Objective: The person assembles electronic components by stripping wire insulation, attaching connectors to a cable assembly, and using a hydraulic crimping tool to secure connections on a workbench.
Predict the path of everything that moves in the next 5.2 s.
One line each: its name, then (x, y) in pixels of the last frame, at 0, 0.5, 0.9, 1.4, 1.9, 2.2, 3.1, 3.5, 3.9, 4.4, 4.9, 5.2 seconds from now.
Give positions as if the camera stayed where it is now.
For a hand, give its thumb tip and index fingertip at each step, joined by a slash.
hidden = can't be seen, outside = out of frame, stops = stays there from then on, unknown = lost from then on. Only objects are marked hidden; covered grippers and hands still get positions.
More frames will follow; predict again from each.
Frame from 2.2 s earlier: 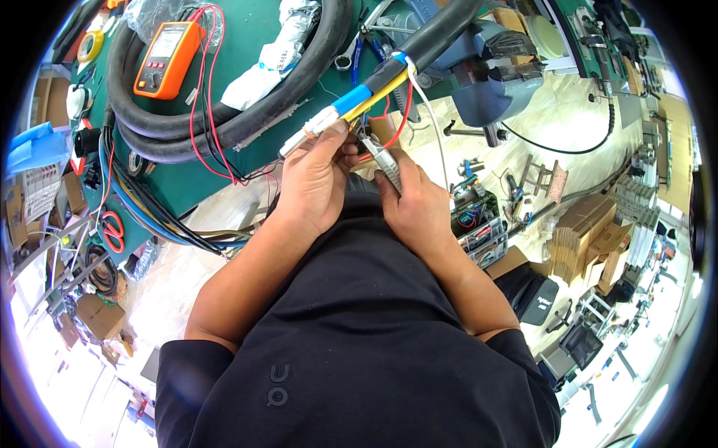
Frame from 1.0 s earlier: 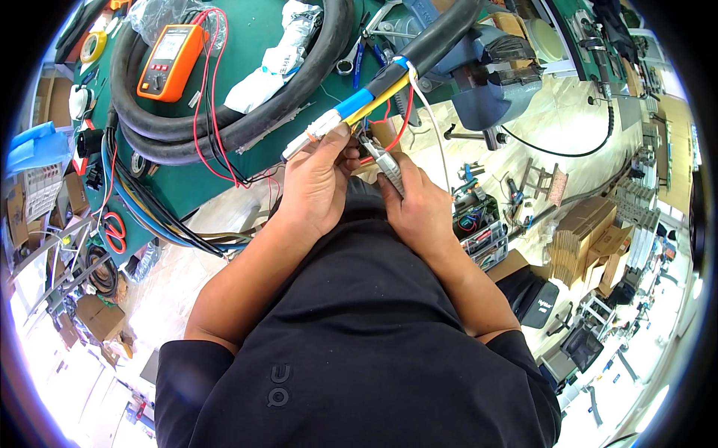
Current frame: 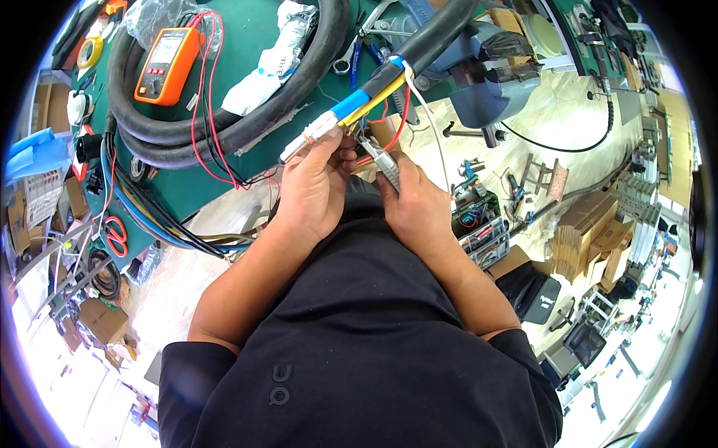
silver and black utility knife: (385, 162) (386, 167) (395, 171) (407, 168) (408, 162) (401, 157) (405, 166) (394, 169) (368, 173) (335, 163) (329, 159) (345, 165)
yellow wire of thick black cable: (374, 101) (376, 102) (374, 110) (376, 108) (376, 109) (375, 109) (377, 114) (376, 114) (372, 118) (374, 119) stops
left hand: (333, 129)/(337, 127) (332, 132)/(339, 127) (333, 139)/(341, 136) (340, 141)/(346, 145) (346, 143)/(347, 146) (347, 143)/(347, 146) (347, 144)/(351, 159) (349, 149)/(357, 182) (346, 151)/(359, 188) (344, 154)/(363, 191) (348, 160)/(369, 193) (354, 162)/(368, 194)
right hand: (378, 180)/(395, 156) (382, 183)/(399, 160) (391, 191)/(406, 166) (406, 190)/(421, 172) (411, 184)/(431, 177) (406, 178)/(427, 174) (404, 185)/(420, 171) (384, 183)/(393, 161) (348, 181)/(355, 161) (310, 174)/(312, 151) (297, 167)/(293, 131) (325, 177)/(324, 156)

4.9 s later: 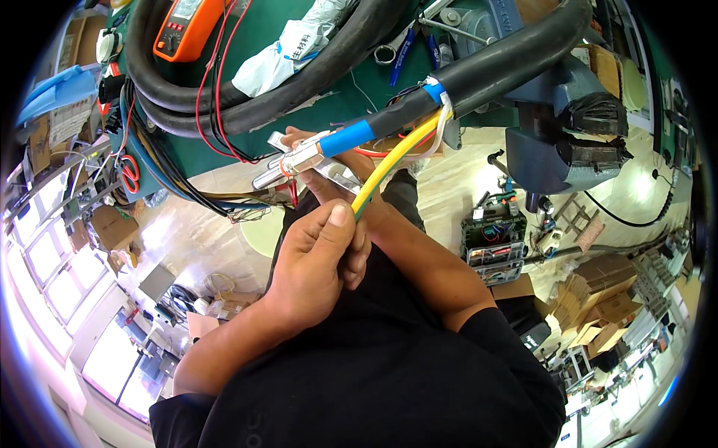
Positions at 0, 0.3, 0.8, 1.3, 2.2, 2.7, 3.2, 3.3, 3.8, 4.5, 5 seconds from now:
silver and black utility knife: (334, 174) (354, 180) (418, 188) (449, 213) (457, 228) (457, 228) (456, 229) (455, 231) (442, 234) (443, 230) (435, 233)
yellow wire of thick black cable: (389, 160) (393, 158) (398, 158) (412, 156) (412, 158) (414, 157) (412, 158) (412, 159) (412, 157) (415, 156) (420, 156)
left hand: (340, 201)/(355, 243) (348, 203)/(356, 239) (351, 193)/(360, 228) (366, 180)/(388, 214) (373, 188)/(380, 211) (376, 189)/(383, 209) (374, 187)/(381, 209) (374, 187)/(381, 209) (372, 187)/(383, 211) (376, 188)/(387, 210) (388, 197)/(382, 193)
right hand: (297, 172)/(297, 133) (329, 187)/(333, 163) (406, 201)/(410, 169) (438, 231)/(459, 212) (439, 242)/(457, 219) (443, 241)/(456, 220) (443, 244)/(457, 221) (441, 245)/(455, 223) (426, 250)/(449, 215) (426, 244)/(446, 212) (426, 258)/(452, 255)

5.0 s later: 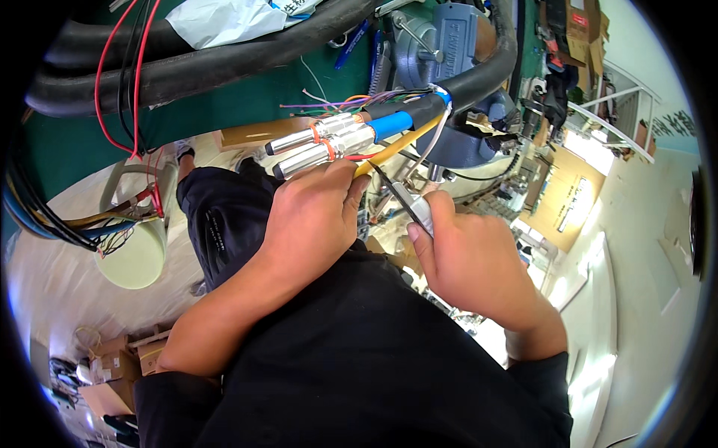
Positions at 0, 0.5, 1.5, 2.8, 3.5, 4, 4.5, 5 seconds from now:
silver and black utility knife: (417, 209) (412, 179) (391, 162) (378, 243) (371, 242) (364, 237) (360, 231) (354, 229)
yellow wire of thick black cable: (397, 144) (402, 142) hidden (373, 143) (376, 143) (391, 142) (380, 135) (377, 135)
left hand: (360, 183)/(348, 180) (350, 185)/(348, 177) (366, 180)/(356, 175) (358, 194)/(349, 197) (356, 190)/(352, 201) (373, 180)/(345, 177) (391, 138)/(345, 134) (387, 141)/(344, 139)
right hand: (415, 232)/(437, 223) (422, 211)/(457, 203) (419, 188)/(458, 182) (380, 253)/(363, 246) (371, 254)/(360, 247) (363, 251)/(356, 239) (364, 247)/(357, 240) (358, 246)/(354, 245)

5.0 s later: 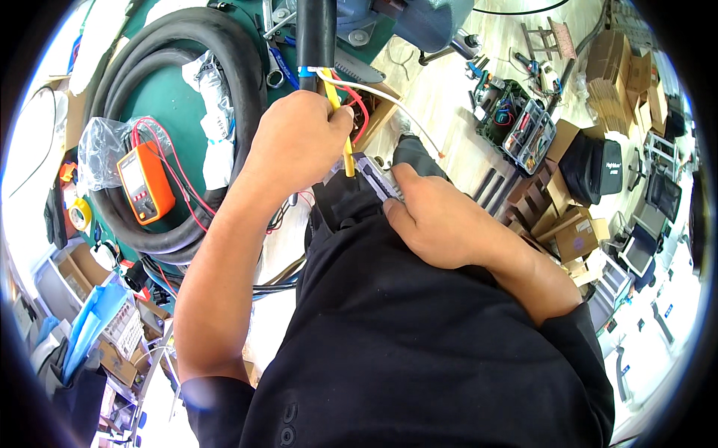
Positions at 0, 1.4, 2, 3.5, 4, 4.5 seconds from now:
silver and black utility knife: (386, 188) (388, 188) (385, 189) (378, 193) (387, 206) (401, 163)
yellow wire of thick black cable: (338, 112) (341, 124) (341, 125) (345, 124) (349, 128) (333, 117)
left hand: (343, 111)/(326, 139) (357, 111)/(337, 141) (359, 112)/(337, 142) (355, 106)/(337, 139) (354, 107)/(339, 142) (351, 162)/(338, 173)
right hand: (390, 202)/(406, 196) (388, 208)/(405, 198) (387, 208)/(404, 199) (385, 215)/(401, 209) (390, 226)/(408, 219) (381, 181)/(391, 167)

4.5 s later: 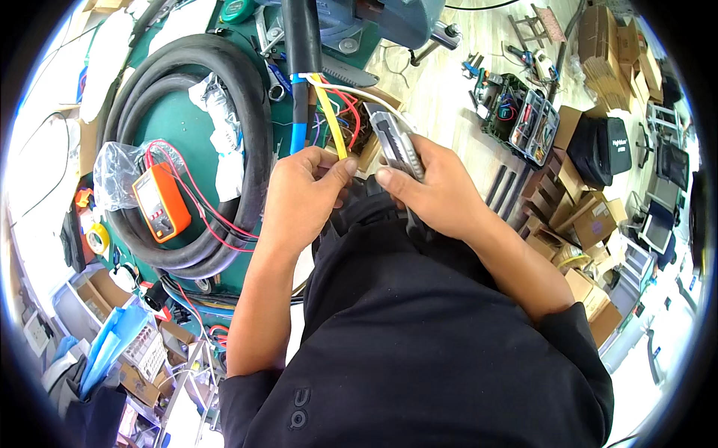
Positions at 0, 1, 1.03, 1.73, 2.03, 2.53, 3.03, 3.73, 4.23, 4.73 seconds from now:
silver and black utility knife: (401, 155) (373, 142) (374, 142) (374, 140) (373, 139) (374, 138) (369, 137) (400, 141) (394, 139) (378, 135)
left hand: (353, 159)/(343, 173) (336, 161)/(347, 175) (335, 161)/(347, 174) (338, 160)/(352, 173) (335, 160)/(347, 167) (349, 160)/(339, 170) (338, 157)/(343, 170) (338, 151)/(356, 168) (343, 153)/(362, 166) (343, 150)/(366, 162)
right hand: (383, 173)/(393, 161) (352, 157)/(355, 158) (352, 157)/(354, 157) (352, 154)/(356, 156) (347, 156)/(351, 154) (352, 155)/(357, 158) (349, 155)/(357, 162) (401, 158)/(402, 135) (404, 152)/(411, 133) (408, 140)/(407, 125)

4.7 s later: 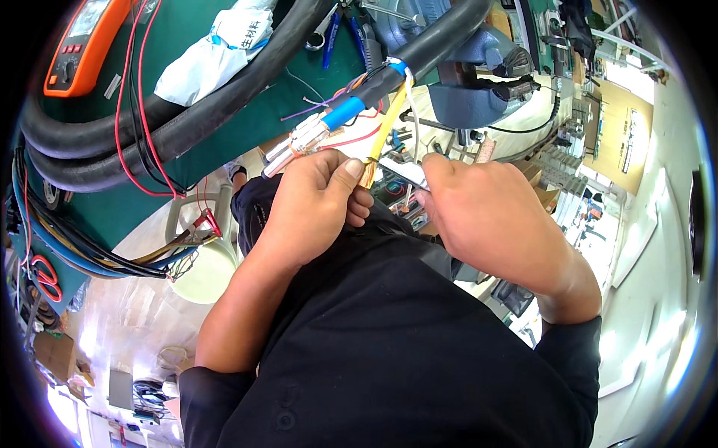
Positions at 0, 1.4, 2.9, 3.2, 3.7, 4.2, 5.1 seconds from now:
silver and black utility knife: (413, 176) (428, 150) (411, 124) (400, 116) (394, 112) (393, 112) (380, 113)
yellow wire of thick black cable: (386, 127) (385, 135) (387, 127) (376, 127) (364, 132) (360, 133) (354, 133)
left hand: (358, 157)/(363, 182) (354, 156)/(370, 180) (391, 198)/(380, 212) (368, 178)/(389, 189) (370, 195)/(331, 161) (358, 173)/(335, 151) (343, 162)/(357, 162)
right hand: (438, 201)/(448, 191) (399, 160)/(407, 154) (377, 133)/(378, 141) (369, 132)/(368, 137) (364, 124)/(366, 137) (363, 126)/(364, 136) (354, 127)/(358, 138)

